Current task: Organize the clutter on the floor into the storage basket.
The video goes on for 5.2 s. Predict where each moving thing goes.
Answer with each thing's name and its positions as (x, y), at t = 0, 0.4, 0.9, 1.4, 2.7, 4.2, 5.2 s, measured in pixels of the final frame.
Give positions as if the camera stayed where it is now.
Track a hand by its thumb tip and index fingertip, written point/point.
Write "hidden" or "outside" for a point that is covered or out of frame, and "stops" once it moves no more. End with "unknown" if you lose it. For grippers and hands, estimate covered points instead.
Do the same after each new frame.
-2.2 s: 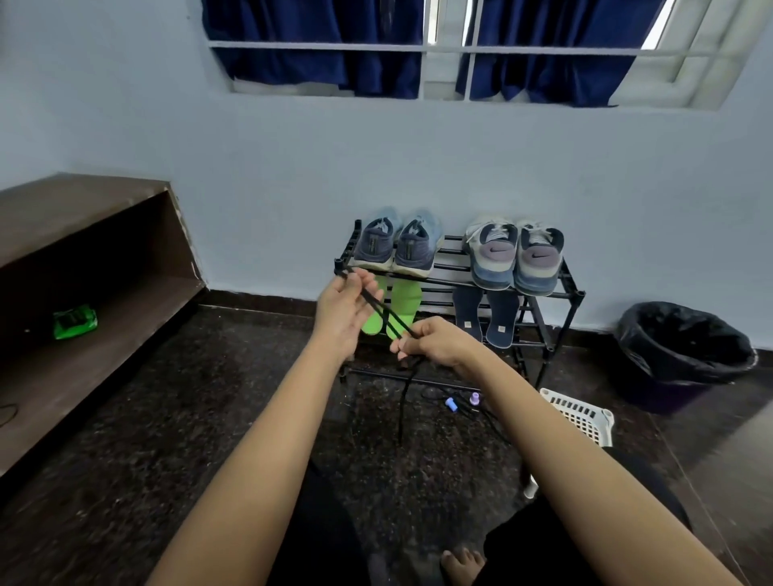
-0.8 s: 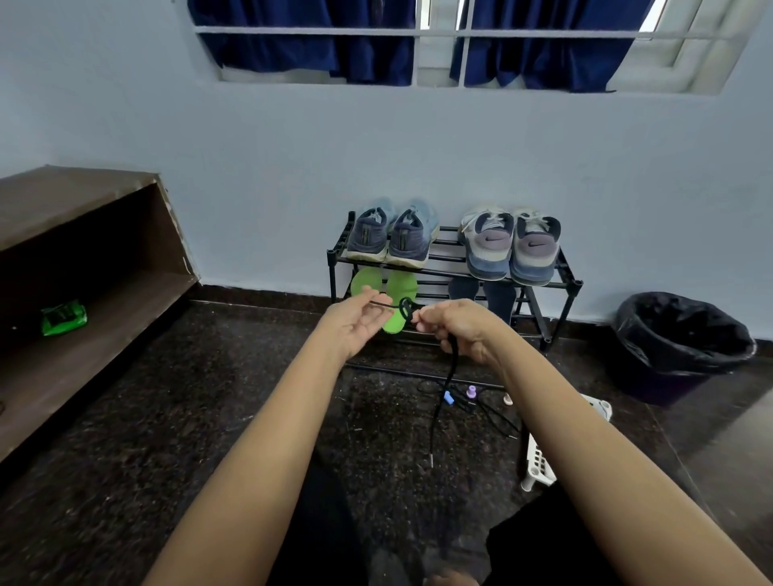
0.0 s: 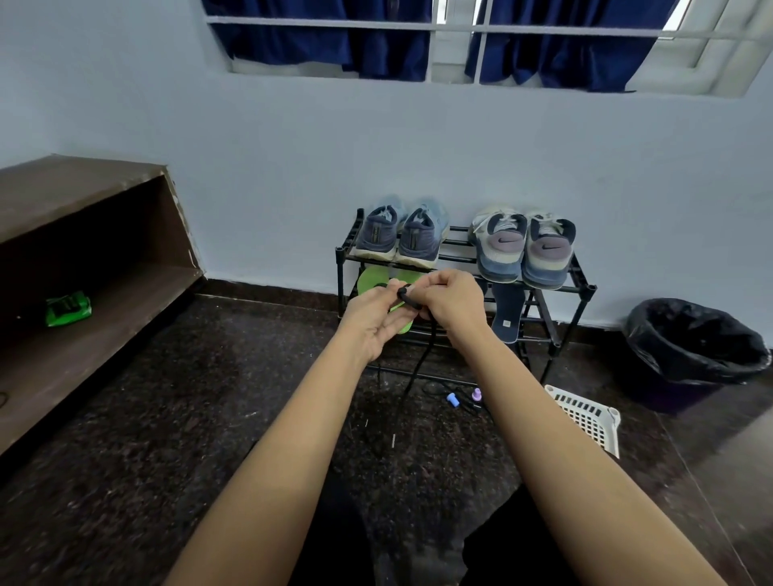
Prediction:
black shoelace: (407, 296) (408, 299) (402, 308) (420, 288) (414, 285) (427, 304) (425, 352)
left hand: (400, 284)/(405, 290) (396, 288)/(398, 300) (368, 292)/(374, 294) (350, 297)/(353, 300) (376, 299)/(381, 310) (434, 312)/(432, 284) (431, 307)/(436, 312)
right hand: (406, 290)/(413, 291) (409, 302)/(414, 308) (420, 293)/(443, 315) (500, 253)/(501, 265) (415, 299)/(408, 293) (426, 300)/(427, 315) (432, 296)/(431, 305)

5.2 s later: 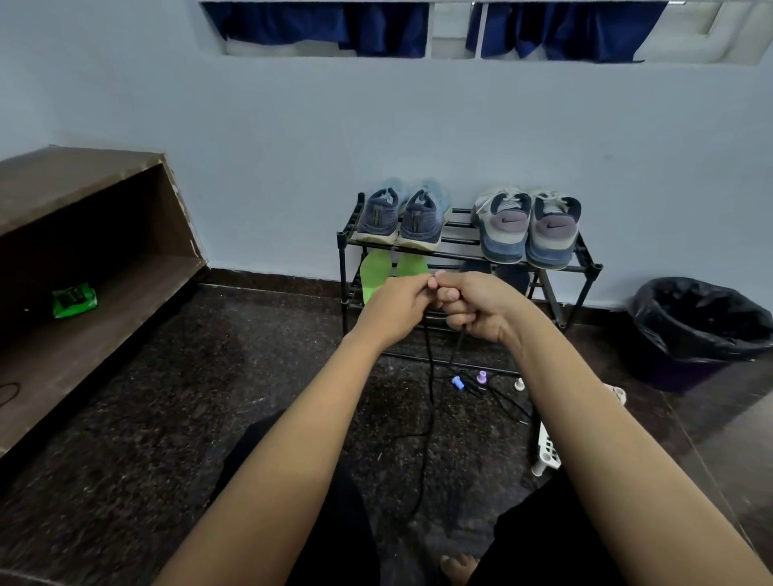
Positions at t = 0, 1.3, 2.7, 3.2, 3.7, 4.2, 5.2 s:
black shoelace: (429, 332) (418, 263) (441, 333) (439, 360) (413, 333) (425, 310) (382, 292)
left hand: (434, 287)/(439, 292) (371, 304)/(365, 308) (444, 266)/(462, 277) (427, 286)/(446, 297) (391, 267)/(421, 276) (424, 310)/(448, 329) (369, 256)/(402, 255)
right hand: (434, 276)/(434, 285) (458, 252)/(454, 257) (450, 285)/(436, 288) (428, 324)/(416, 328) (416, 342)/(401, 344) (456, 250)/(444, 245) (397, 319)/(384, 330)

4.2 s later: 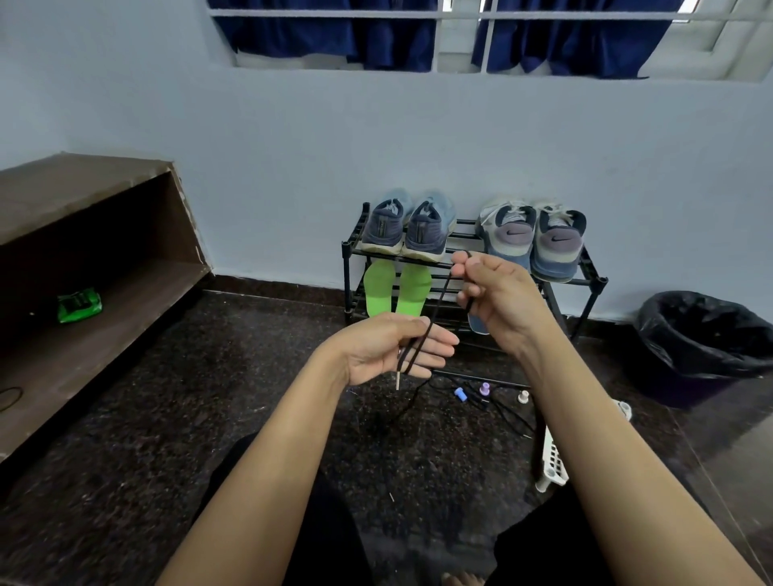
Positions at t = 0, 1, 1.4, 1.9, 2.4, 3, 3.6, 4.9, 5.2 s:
black shoelace: (430, 324) (387, 304) (387, 304) (424, 334) (405, 318) (412, 325) (391, 283) (407, 311) (394, 296)
left hand: (428, 323)/(453, 343) (375, 268)/(408, 268) (382, 270)/(411, 273) (429, 321)/(453, 341) (414, 286)/(414, 292) (420, 295)/(445, 309) (378, 251)/(409, 254) (414, 281)/(438, 290) (389, 266)/(419, 271)
right hand: (462, 264)/(449, 259) (401, 332)/(388, 343) (408, 304)/(397, 325) (480, 248)/(469, 246) (424, 307)/(407, 290) (418, 303)/(408, 302) (407, 318)/(393, 329) (424, 309)/(399, 289) (409, 320)/(400, 325)

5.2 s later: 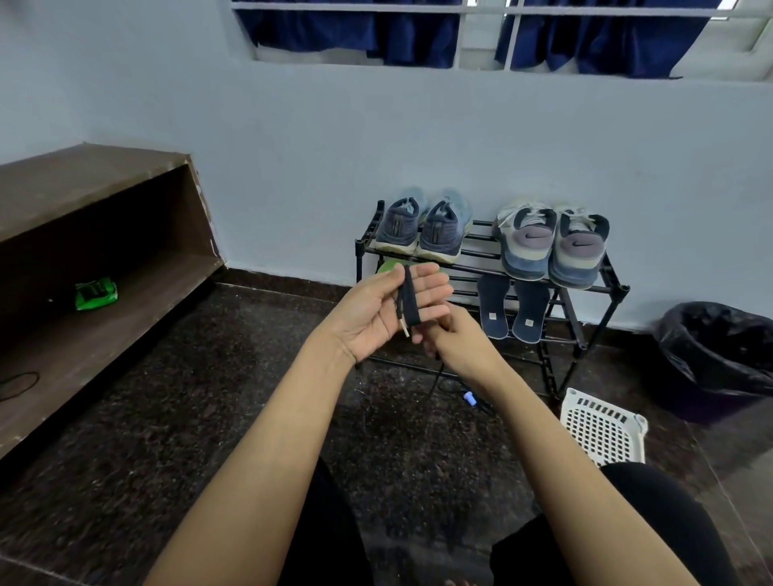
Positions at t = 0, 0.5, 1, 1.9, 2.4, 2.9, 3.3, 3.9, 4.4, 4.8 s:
black shoelace: (408, 298) (377, 276) (386, 277) (432, 361) (423, 324) (388, 281) (405, 316) (429, 342) (421, 321) (398, 297)
left hand: (405, 268)/(436, 274) (357, 249)/(387, 242) (367, 249)/(397, 245) (459, 339)/(471, 370) (436, 290)/(454, 310) (376, 252)/(403, 248) (418, 291)/(435, 310) (444, 316)/(458, 342) (431, 286)/(450, 302) (393, 267)/(420, 273)
right hand: (423, 323)/(413, 329) (405, 326)/(392, 347) (428, 324)/(419, 338) (524, 267)/(520, 257) (441, 321)/(426, 303) (405, 321)/(390, 336) (428, 296)/(419, 315) (471, 292)/(462, 292) (430, 318)/(413, 303) (401, 329)/(388, 348)

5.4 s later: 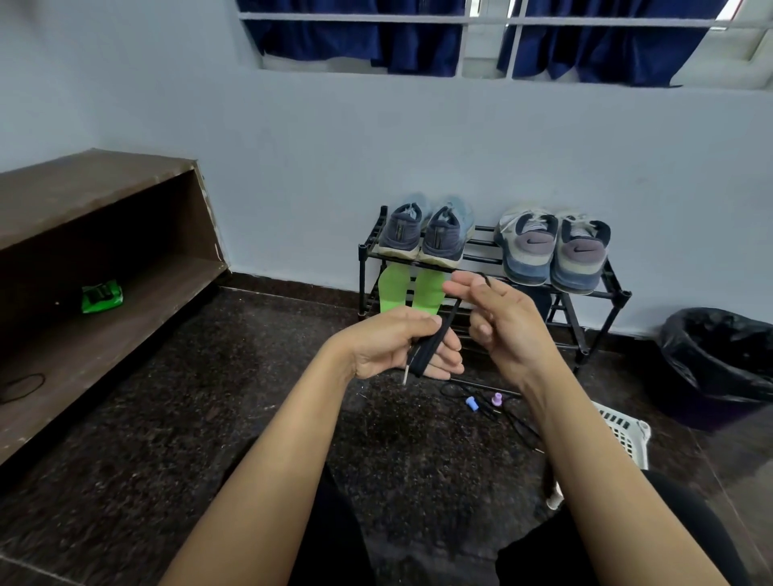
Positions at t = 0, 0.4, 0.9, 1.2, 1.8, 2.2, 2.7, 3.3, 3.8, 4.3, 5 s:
black shoelace: (426, 348) (428, 327) (411, 294) (423, 301) (440, 304) (448, 297) (454, 292) (484, 306) (522, 359) (550, 397) (579, 424)
left hand: (442, 322)/(456, 350) (439, 300)/(453, 314) (403, 272)/(427, 271) (419, 281)/(446, 282) (436, 292)/(461, 283) (443, 296)/(466, 289) (453, 296)/(472, 287) (493, 292)/(487, 290) (520, 328)/(519, 332) (547, 387)/(557, 395) (535, 422)/(540, 421)
right hand: (471, 283)/(452, 281) (443, 324)/(433, 303) (419, 332)/(421, 344) (440, 312)/(437, 316) (447, 305)/(443, 298) (445, 310)/(445, 316) (456, 302)/(437, 299) (480, 300)/(486, 305) (522, 334)/(518, 326) (551, 397)/(548, 401) (593, 425)/(590, 430)

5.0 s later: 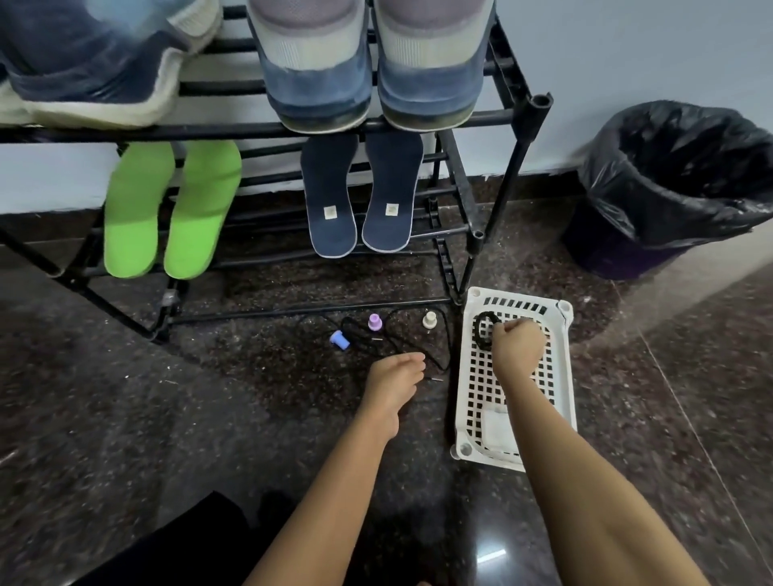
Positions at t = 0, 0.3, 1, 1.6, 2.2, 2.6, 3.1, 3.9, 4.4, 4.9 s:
black shoelace: (393, 341) (393, 341) (388, 334) (280, 275) hidden hidden hidden hidden hidden hidden
left hand: (419, 366)/(427, 358) (396, 363)/(403, 359) (345, 343)/(350, 338) (190, 267)/(194, 250) unknown
right hand: (504, 327)/(501, 335) (495, 320)/(508, 326) (412, 347)/(412, 347) (316, 156)/(320, 176) unknown

